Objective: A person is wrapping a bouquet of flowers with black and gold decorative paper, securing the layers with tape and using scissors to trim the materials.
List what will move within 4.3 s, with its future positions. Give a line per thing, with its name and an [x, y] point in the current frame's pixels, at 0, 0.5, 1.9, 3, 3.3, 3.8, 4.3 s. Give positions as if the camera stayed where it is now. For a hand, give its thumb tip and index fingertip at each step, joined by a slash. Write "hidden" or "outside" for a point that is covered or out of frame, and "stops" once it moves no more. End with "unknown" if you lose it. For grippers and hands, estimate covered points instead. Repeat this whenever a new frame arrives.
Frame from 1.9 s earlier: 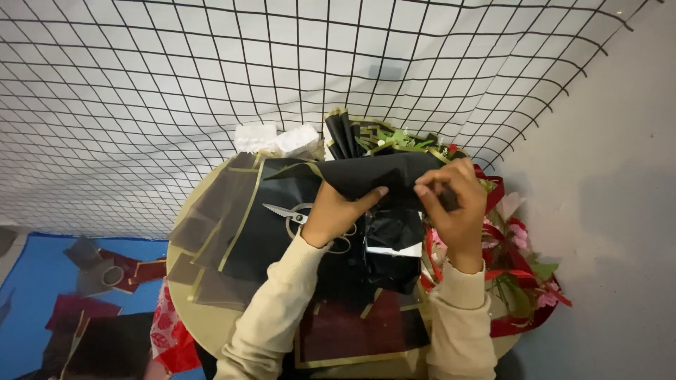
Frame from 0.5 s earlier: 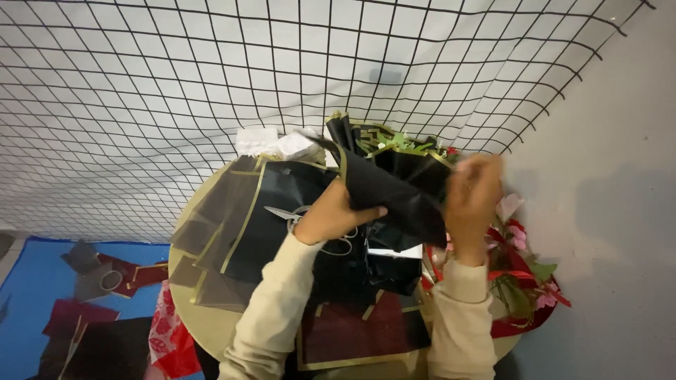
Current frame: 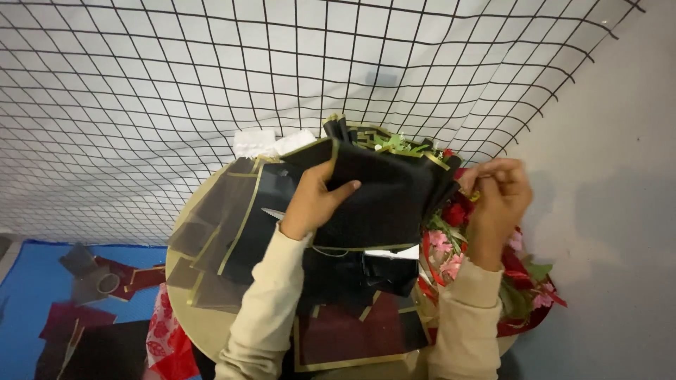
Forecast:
black gold-edged wrapping sheet: [378, 198] [391, 172] [405, 220] [386, 212] [386, 211] [388, 213] [387, 218]
left hand: [359, 183]/[361, 162] [387, 215]/[416, 173] [351, 178]/[358, 176] [374, 199]/[374, 165] [374, 197]/[373, 164] [375, 200]/[374, 166] [377, 212]/[381, 186]
right hand: [478, 171]/[485, 172] [464, 196]/[458, 185] [490, 202]/[484, 191] [382, 198]/[384, 190] [385, 194]/[382, 194] [388, 189]/[387, 191] [403, 172]/[401, 184]

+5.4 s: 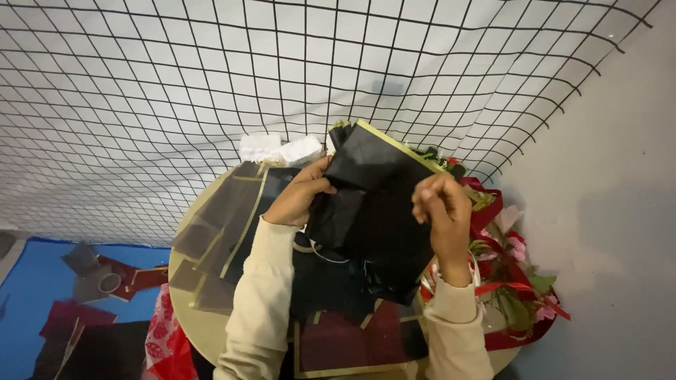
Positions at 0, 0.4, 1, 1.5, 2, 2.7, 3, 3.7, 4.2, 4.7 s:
black gold-edged wrapping sheet: [378, 206] [392, 181] [390, 191] [396, 169] [402, 167] [403, 169] [403, 171] [395, 178] stops
left hand: [337, 188]/[352, 164] [338, 187]/[346, 165] [369, 176]/[371, 165] [390, 188]/[386, 180] [392, 194]/[387, 188] [386, 193]/[382, 190] [390, 192]/[383, 185] [382, 185]/[374, 176] [387, 187]/[382, 178] [390, 196]/[387, 184]
right hand: [423, 186]/[426, 205] [414, 189]/[420, 204] [408, 194]/[410, 190] [391, 189]/[405, 184] [396, 187]/[400, 186] [395, 187]/[403, 188] [396, 185]/[402, 188] [410, 184]/[407, 183] [398, 184]/[406, 182] [400, 190]/[409, 191]

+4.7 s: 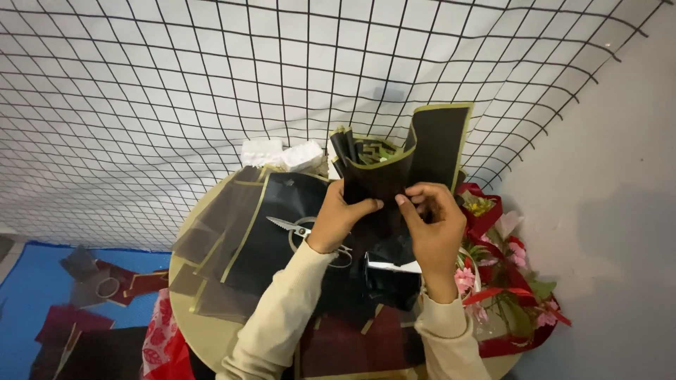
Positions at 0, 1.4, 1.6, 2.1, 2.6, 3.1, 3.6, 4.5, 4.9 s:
black gold-edged wrapping sheet: [399, 179] [372, 206] [374, 207] [373, 219] [341, 209] [361, 239] [375, 244] [361, 255] [366, 271]
left hand: [389, 200]/[387, 188] [367, 204]/[354, 216] [371, 200]/[370, 211] [360, 201]/[364, 204] [313, 173]/[320, 166] [315, 194]/[318, 185] [320, 203]/[321, 194] [327, 258]/[330, 247] [334, 266]/[340, 252]
right hand: [399, 194]/[409, 195] [374, 230]/[382, 236] [375, 232]/[386, 239] [375, 242]/[385, 250] [376, 328]/[387, 339] [509, 348]/[512, 363] [517, 343]/[505, 346] [464, 329]/[461, 322] [471, 297]/[471, 293]

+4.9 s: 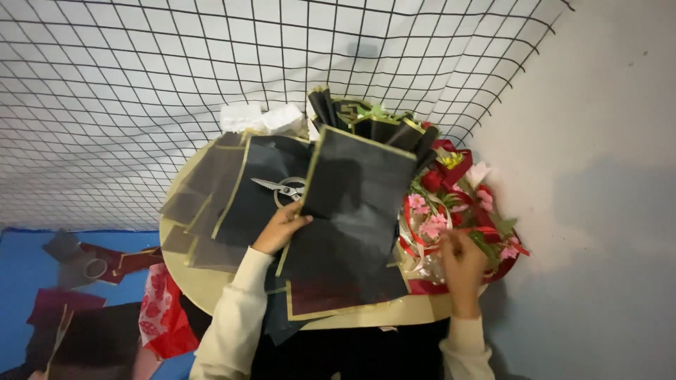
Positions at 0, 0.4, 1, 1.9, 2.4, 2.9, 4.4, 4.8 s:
black gold-edged wrapping sheet: [346, 216] [348, 250] [376, 176] [345, 237] stops
silver scissors: [283, 189] [283, 189] [283, 189] [283, 189] [285, 188] [381, 160] [434, 178] [433, 165]
roll of clear tape: [290, 193] [290, 193] [290, 193] [285, 199] [283, 201] [320, 184] [369, 192] [374, 191]
left hand: [318, 217]/[323, 204] [319, 238]/[328, 231] [337, 200]/[323, 172] [281, 163]/[282, 157] [278, 195]/[270, 192] [298, 189]/[296, 188] [361, 214]/[374, 202] [363, 214]/[376, 204]
right hand: [443, 238]/[443, 234] [380, 205]/[391, 188] [424, 169]/[428, 167] [315, 214]/[309, 211] [309, 217]/[313, 206] [344, 190]/[355, 201] [377, 187]/[395, 194] [381, 176]/[401, 188]

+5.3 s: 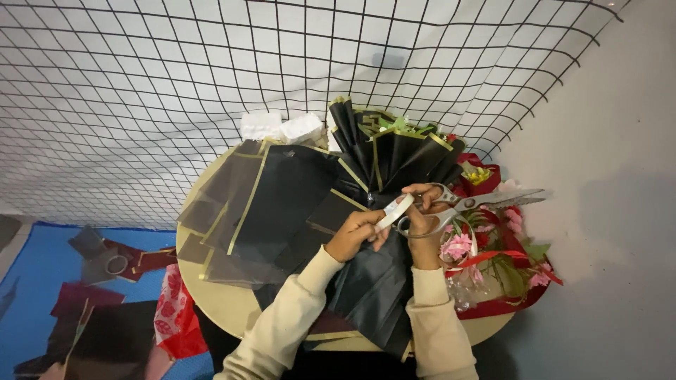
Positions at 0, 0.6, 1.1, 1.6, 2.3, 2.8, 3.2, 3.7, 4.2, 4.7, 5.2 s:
roll of clear tape: [394, 212] [393, 213] [393, 212] [395, 211] [396, 211] [399, 211] [407, 206] [404, 206] [409, 206] [405, 209] [410, 206]
left hand: [382, 232]/[385, 238] [382, 232]/[385, 240] [379, 232]/[386, 237] [383, 229]/[391, 238] [385, 230]/[392, 238] [388, 228]/[399, 232] [392, 220]/[398, 216] [385, 214]/[390, 213] [391, 218]/[397, 210] [385, 214]/[389, 215] [399, 187]/[403, 200]
right hand: [401, 200]/[426, 213] [403, 200]/[427, 214] [402, 197]/[426, 212] [403, 196]/[428, 209] [402, 196]/[421, 211] [404, 194]/[416, 213] [413, 193]/[435, 208] [412, 193]/[435, 211] [417, 188]/[437, 211] [408, 189]/[431, 212] [408, 192]/[429, 181]

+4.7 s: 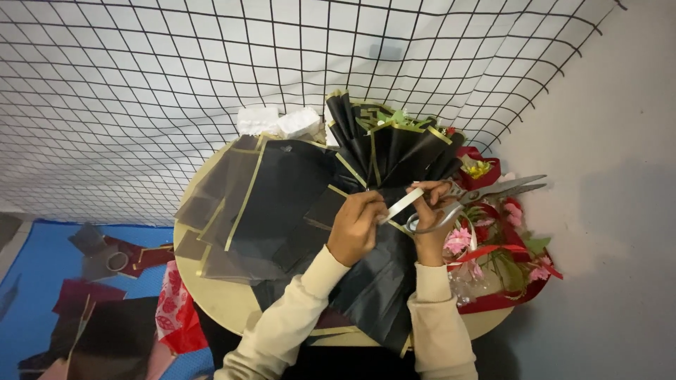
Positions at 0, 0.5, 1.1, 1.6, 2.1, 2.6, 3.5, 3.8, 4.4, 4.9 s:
silver scissors: [470, 196] [464, 189] [449, 192] [446, 191] [448, 203] [465, 230] [432, 230] [431, 227] [409, 220] [369, 214]
roll of clear tape: [402, 204] [407, 201] [399, 218] [389, 218] [382, 211] [385, 216] [379, 233] [378, 232] [366, 224] [348, 220]
left hand: [383, 209]/[386, 210] [396, 182]/[400, 195] [404, 192]/[403, 183] [403, 190]/[406, 164] [403, 180]/[403, 177] [407, 187]/[407, 183] [396, 183]/[399, 184] [397, 178]/[399, 180] [384, 173]/[381, 171] [339, 158]/[340, 159]
right hand: [405, 184]/[429, 207] [406, 187]/[427, 175] [399, 189]/[403, 186] [385, 194]/[392, 193] [384, 204]/[395, 199] [398, 200]/[413, 195] [393, 199]/[391, 202] [389, 197]/[391, 203] [367, 209]/[376, 205] [356, 214]/[362, 203]

